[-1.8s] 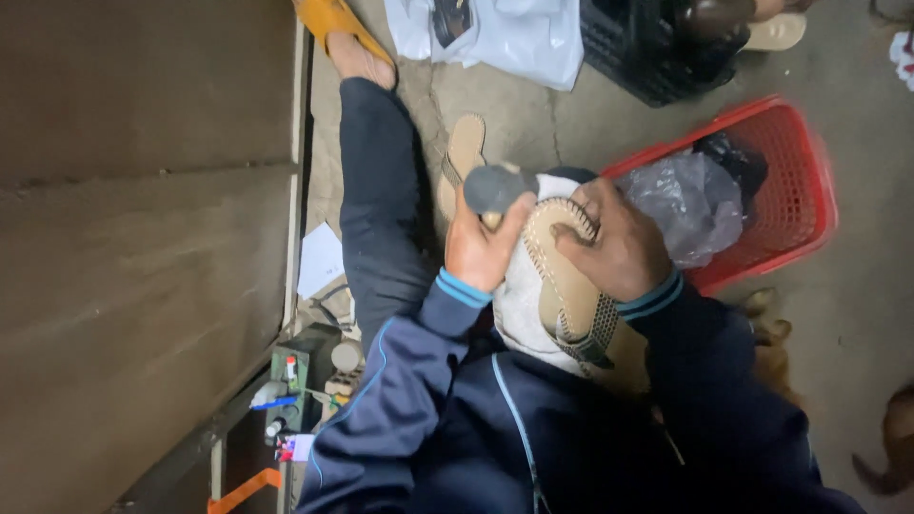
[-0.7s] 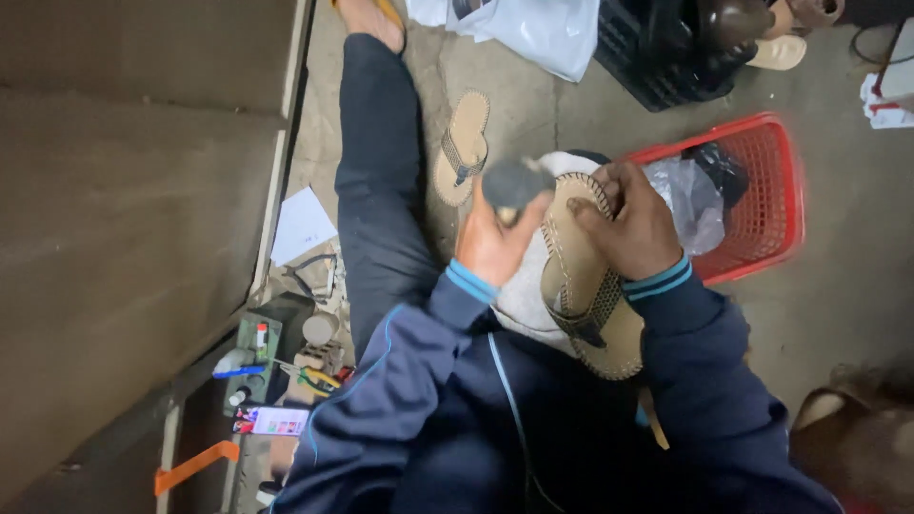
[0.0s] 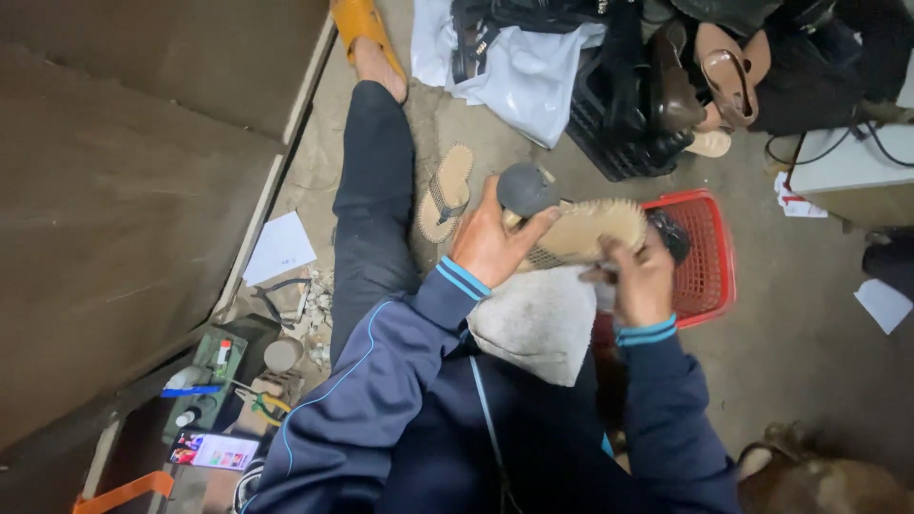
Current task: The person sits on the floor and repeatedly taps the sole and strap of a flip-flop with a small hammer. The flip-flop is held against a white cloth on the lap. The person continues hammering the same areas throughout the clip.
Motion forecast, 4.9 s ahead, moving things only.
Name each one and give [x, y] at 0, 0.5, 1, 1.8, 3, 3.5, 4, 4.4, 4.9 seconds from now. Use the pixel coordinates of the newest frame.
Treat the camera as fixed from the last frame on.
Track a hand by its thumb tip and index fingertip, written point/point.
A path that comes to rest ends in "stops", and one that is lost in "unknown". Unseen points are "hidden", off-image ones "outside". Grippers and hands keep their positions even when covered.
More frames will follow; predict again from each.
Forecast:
small hammer with dark head and wooden handle: [524, 194] [545, 221] [524, 216] [549, 258] [563, 242] [563, 240] [557, 239] [549, 231] [517, 207]
tan flip-flop with stitched edge and dark woven strap: [564, 237] [540, 243] [545, 246] [554, 263] [561, 270] [563, 279] stops
left hand: [558, 211]/[517, 195] [582, 251]/[536, 214] [557, 237]/[513, 213] [573, 286]/[536, 247] [585, 273]/[556, 230] [590, 276]/[570, 229] [573, 269]/[546, 236] [559, 260]/[542, 235] [545, 238]/[516, 231]
right hand: [605, 235]/[619, 220] [567, 286]/[578, 275] [578, 277]/[577, 277] [574, 305]/[597, 276] [575, 279]/[587, 232] [579, 295]/[594, 260] [576, 284]/[601, 237] [581, 293]/[606, 249] [586, 304]/[613, 266]

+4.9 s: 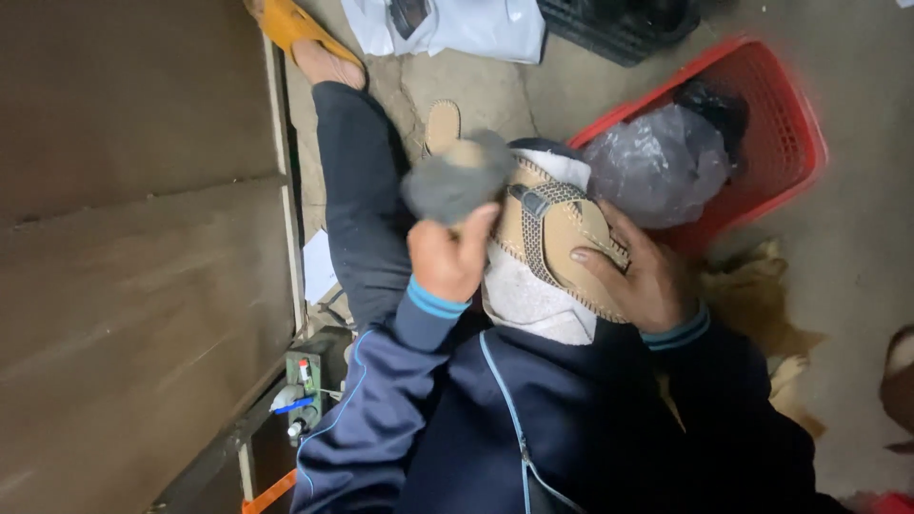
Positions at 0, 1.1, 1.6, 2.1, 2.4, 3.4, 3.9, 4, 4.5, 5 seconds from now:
small hammer with dark head and wooden handle: [457, 183] [494, 186] [472, 173] [469, 158] [464, 156] [458, 192] [436, 204] [468, 214] [477, 221] [482, 224]
tan flip-flop with stitched edge and dark woven strap: [546, 233] [554, 240] [554, 236] [551, 239] [555, 238] [551, 214] [549, 198] [547, 197] [547, 194] [524, 181]
left hand: [497, 206]/[469, 207] [496, 214]/[461, 165] [490, 204]/[466, 187] [485, 183]/[469, 187] [478, 186]/[465, 186] [477, 220]/[445, 189] [469, 222]/[434, 204] [486, 233]/[453, 214] [502, 244]/[467, 223] [499, 249]/[463, 217]
right hand: [580, 255]/[604, 199] [566, 258]/[584, 185] [564, 256]/[578, 192] [571, 263]/[577, 198] [569, 261]/[578, 196] [538, 232]/[569, 157] [543, 214]/[584, 153] [543, 215]/[585, 153] [552, 228]/[587, 180] [549, 220]/[571, 179]

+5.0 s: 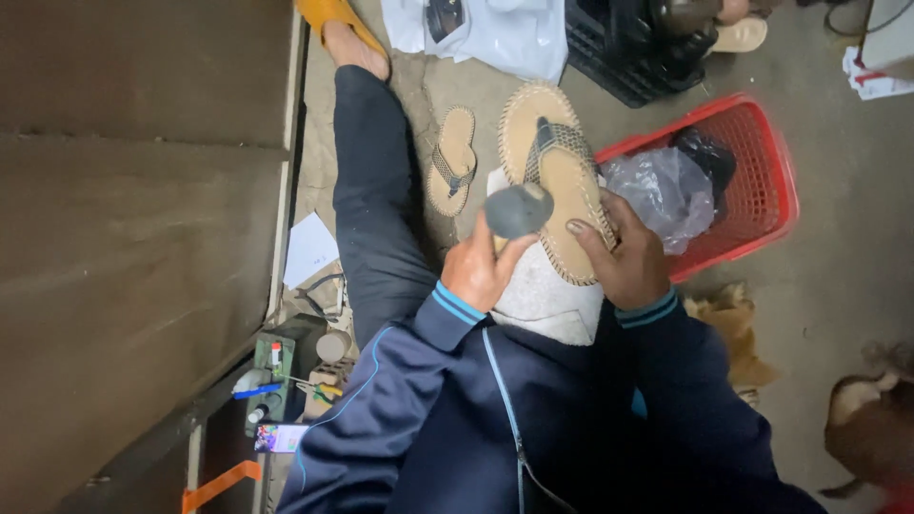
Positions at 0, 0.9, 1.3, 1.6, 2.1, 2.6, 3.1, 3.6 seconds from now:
small hammer with dark head and wooden handle: [516, 214] [527, 231] [537, 220] [532, 213] [533, 182] [551, 191] [561, 242] [571, 285]
tan flip-flop with stitched edge and dark woven strap: [554, 183] [555, 190] [561, 188] [549, 186] [551, 165] [551, 165] [561, 162] [607, 169]
left hand: [530, 240]/[498, 205] [550, 257]/[511, 239] [552, 248]/[512, 242] [546, 240]/[506, 237] [554, 212]/[519, 200] [565, 222]/[523, 218] [565, 268]/[532, 259] [548, 307]/[531, 289]
right hand: [575, 221]/[598, 187] [575, 258]/[602, 215] [599, 150]/[608, 137] [535, 130]/[538, 145] [554, 115]/[551, 115] [545, 116]/[542, 108] [571, 120]/[568, 111] [641, 139]/[640, 118]

